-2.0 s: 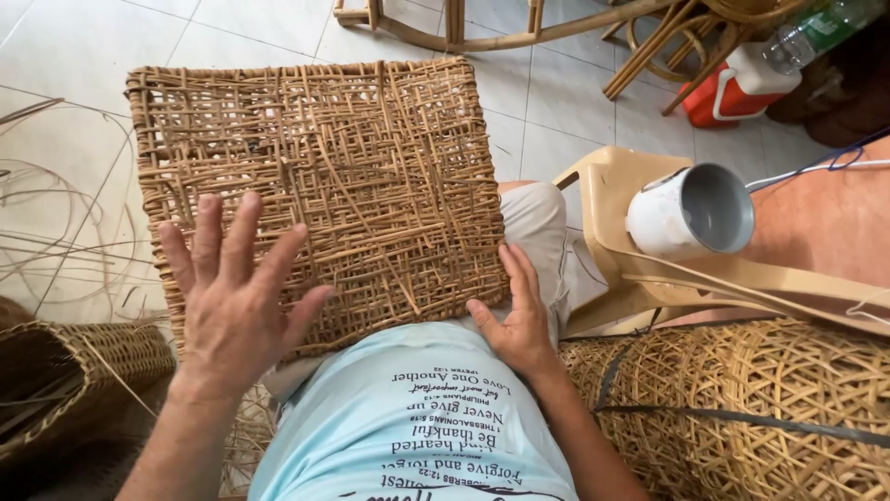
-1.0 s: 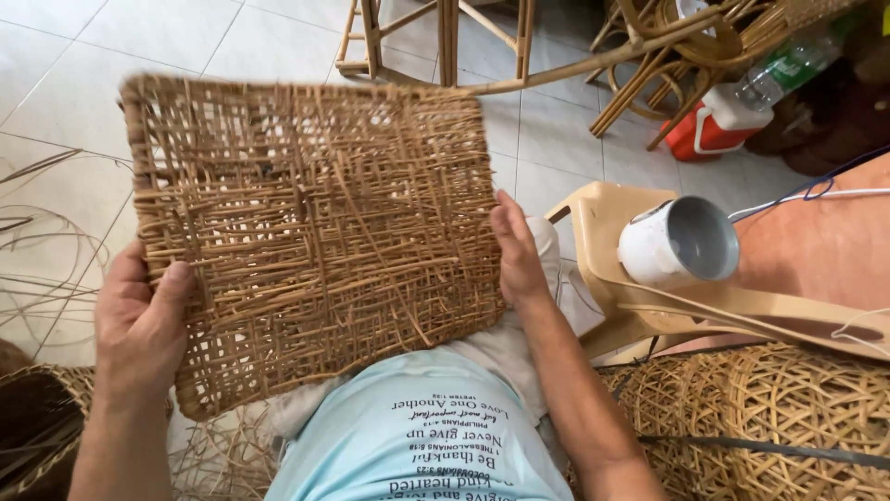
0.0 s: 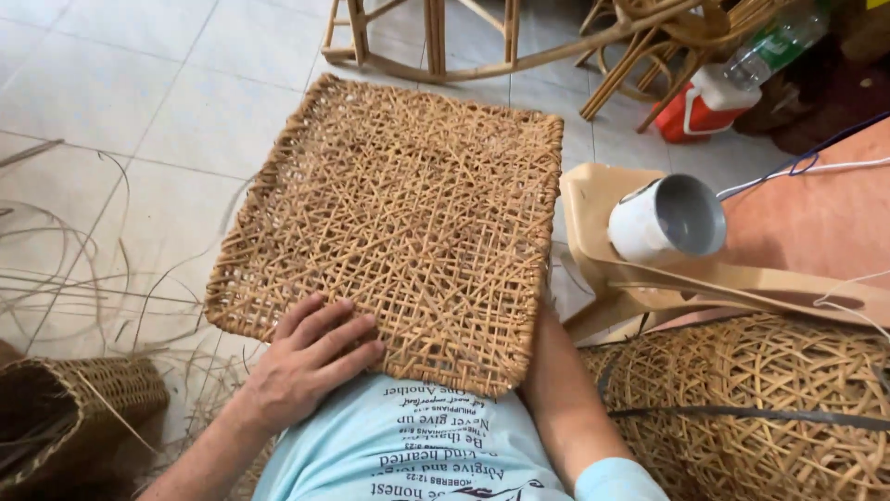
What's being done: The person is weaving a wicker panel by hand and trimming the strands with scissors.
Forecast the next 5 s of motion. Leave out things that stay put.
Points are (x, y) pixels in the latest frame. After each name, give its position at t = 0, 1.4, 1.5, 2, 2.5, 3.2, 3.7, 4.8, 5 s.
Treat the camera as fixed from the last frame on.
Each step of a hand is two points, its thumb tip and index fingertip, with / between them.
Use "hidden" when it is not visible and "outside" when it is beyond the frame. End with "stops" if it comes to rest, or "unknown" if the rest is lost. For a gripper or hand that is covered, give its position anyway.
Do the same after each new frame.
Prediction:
square woven wicker panel: (400, 230) (334, 195) (333, 200) (406, 204) (423, 220) (330, 188) (303, 193) (300, 200) (285, 197)
thin loose wicker strand: hidden hidden hidden (420, 280) (421, 288) (424, 286) (415, 271) (305, 185) (305, 185)
left hand: (357, 363)/(381, 342) (367, 334)/(374, 315) (373, 340)/(376, 318) (443, 325)/(450, 266) (450, 330)/(461, 274) (451, 323)/(462, 260) (440, 310)/(451, 239) (441, 311)/(454, 236) (439, 314)/(455, 247)
right hand: (562, 183)/(508, 165) (455, 254)/(436, 214) (458, 253)/(439, 216) (467, 247)/(452, 238) (485, 331)/(473, 300) (473, 303)/(474, 276) (437, 295)/(443, 277) (544, 287)/(536, 267) (393, 293)/(407, 203)

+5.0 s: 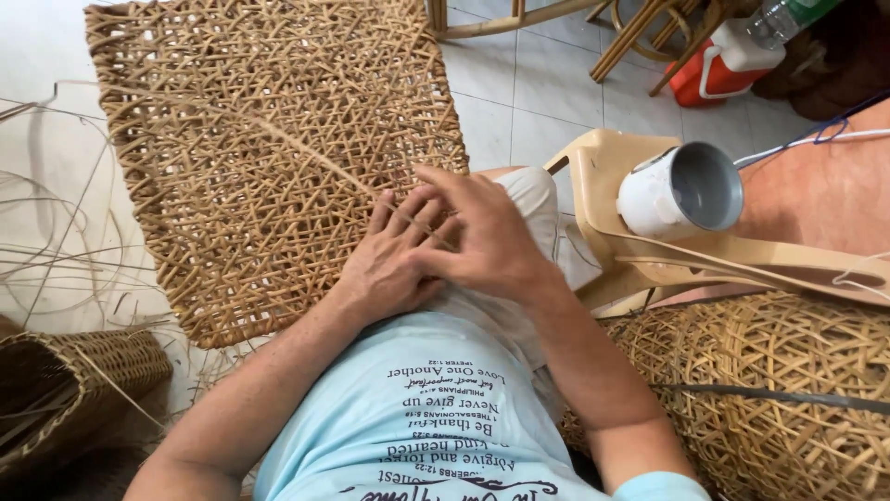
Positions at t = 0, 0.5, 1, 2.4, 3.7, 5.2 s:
square woven wicker panel: (278, 160) (291, 157) (293, 161) (292, 168) (302, 186) (299, 182)
thin loose wicker strand: (299, 146) hidden hidden hidden (491, 262) (471, 248)
left hand: (444, 288)/(463, 218) (439, 290)/(454, 219) (441, 289)/(457, 217) (435, 292)/(432, 221) (424, 290)/(439, 248) (420, 286)/(452, 241)
right hand: (399, 268)/(414, 169) (646, 138)/(660, 88) (667, 224)/(668, 215) (484, 265)/(481, 266) (531, 272)/(523, 284) (488, 255)/(477, 255)

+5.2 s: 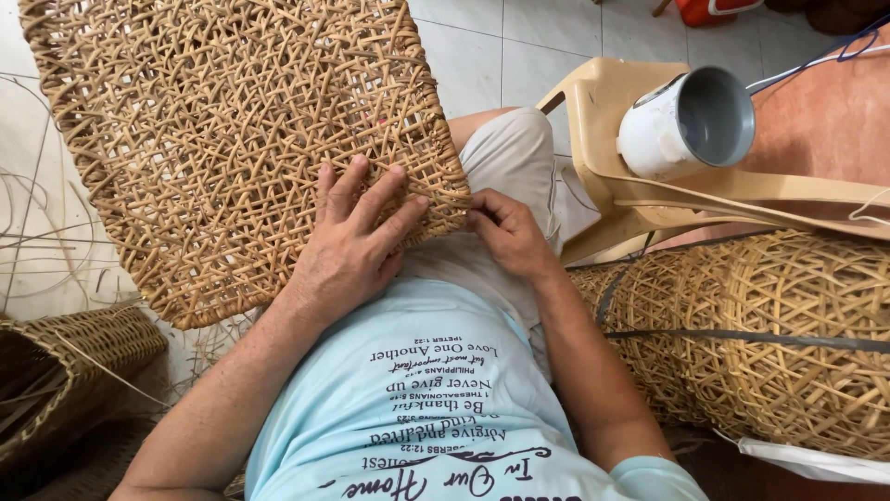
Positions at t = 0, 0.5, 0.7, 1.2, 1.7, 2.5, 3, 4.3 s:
square woven wicker panel: (243, 146) (242, 137) (264, 133) (152, 41) outside (370, 80) (347, 67) (389, 79)
thin loose wicker strand: (452, 206) (388, 176) (353, 159) (222, 98) outside outside outside hidden
left hand: (398, 253)/(426, 202) (399, 241)/(425, 177) (386, 236)/(418, 178) (160, 181)/(19, 34) outside (206, 169)/(160, 89) (204, 181)/(104, 36) (292, 7)/outside
right hand: (470, 213)/(458, 213) (411, 216)/(411, 200) (389, 216)/(393, 194) (243, 89)/(220, 86) outside outside outside outside

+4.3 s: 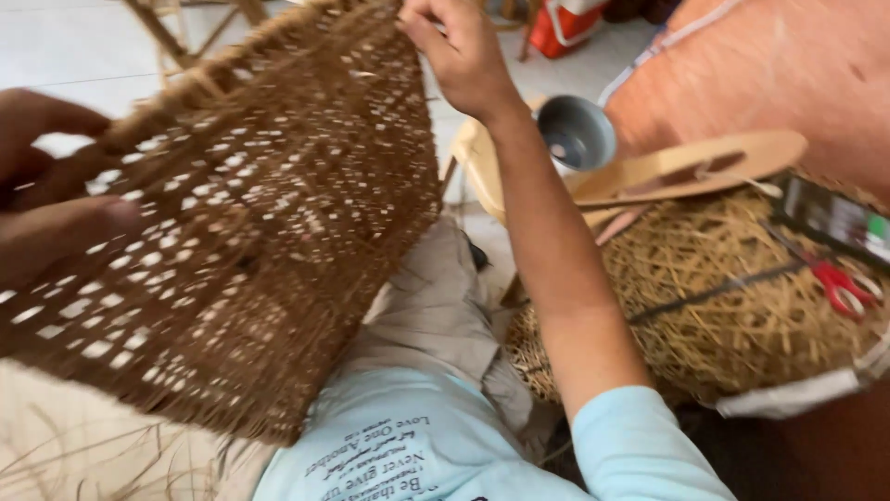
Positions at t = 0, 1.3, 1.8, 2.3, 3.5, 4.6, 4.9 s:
square woven wicker panel: (243, 230) (260, 241) (257, 240) (254, 240) (236, 264) (294, 248) (262, 267)
red-handled scissors: (830, 278) hidden (832, 278) (825, 286) (365, 299) (331, 215) (249, 256)
thin loose wicker strand: hidden (284, 115) (284, 115) (284, 115) (284, 115) (284, 115) (246, 151)
left hand: (135, 215)/(110, 129) (159, 183)/(129, 202) unknown
right hand: (405, 14)/(412, 37) (781, 249)/(782, 241) (849, 309)/(866, 304) (835, 312)/(853, 311) (393, 316)/(400, 317) (363, 233)/(371, 228) (306, 256)/(316, 254)

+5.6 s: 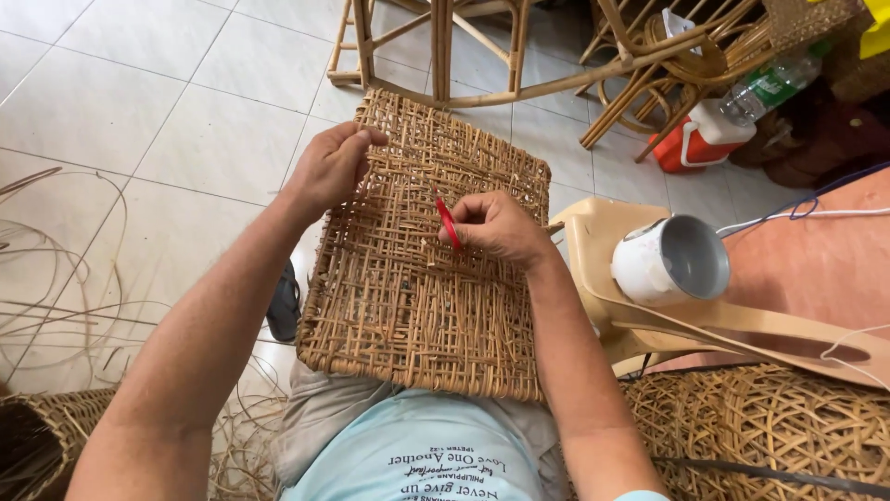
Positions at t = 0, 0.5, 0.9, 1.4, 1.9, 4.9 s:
red-handled scissors: (445, 218) (433, 190) (428, 164) (434, 157) (475, 270) hidden
thin loose wicker strand: (355, 188) (406, 101) (417, 104) (430, 101) (273, 58) (248, 415)
left hand: (361, 134)/(381, 143) (410, 100)/(425, 120) (430, 91)/(436, 115) (443, 97)/(443, 106) (241, 86)/(239, 119) (306, 366)/(317, 365)
right hand: (434, 236)/(445, 237) (436, 215)/(436, 230) (433, 188)/(433, 207) (443, 179)/(438, 203) (491, 292)/(503, 294) (695, 488)/(712, 440)

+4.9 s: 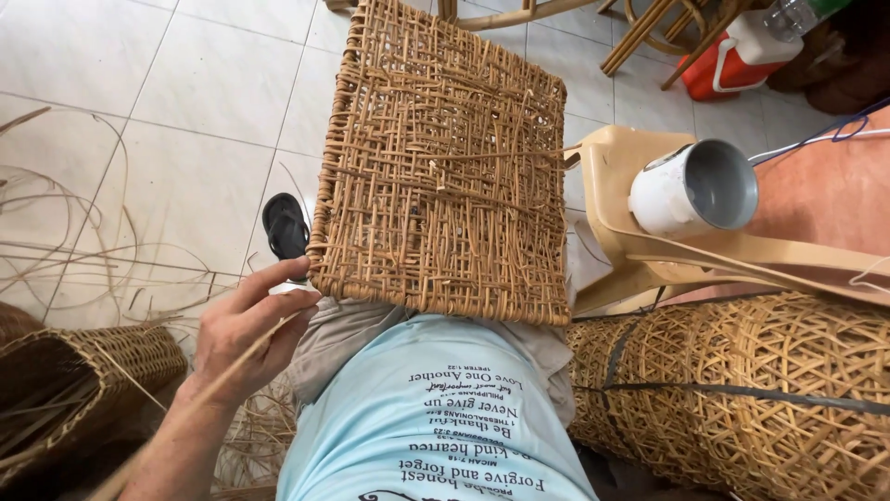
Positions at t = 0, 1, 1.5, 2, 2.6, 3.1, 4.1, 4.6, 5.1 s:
square woven wicker panel: (442, 167) (534, 59) (544, 37) (533, 61) (471, 163) (474, 166) (472, 178) stops
thin loose wicker strand: (253, 348) hidden hidden outside (450, 114) (469, 196) (506, 235) (488, 194) (504, 184)
left hand: (311, 301)/(322, 300) outside unknown
right hand: (706, 417)/(729, 371) (574, 16)/outside outside (581, 25)/outside (546, 260)/(512, 249) (517, 316)/(492, 291) (474, 243)/(471, 236) (443, 243)/(440, 235) (460, 230)/(457, 223)

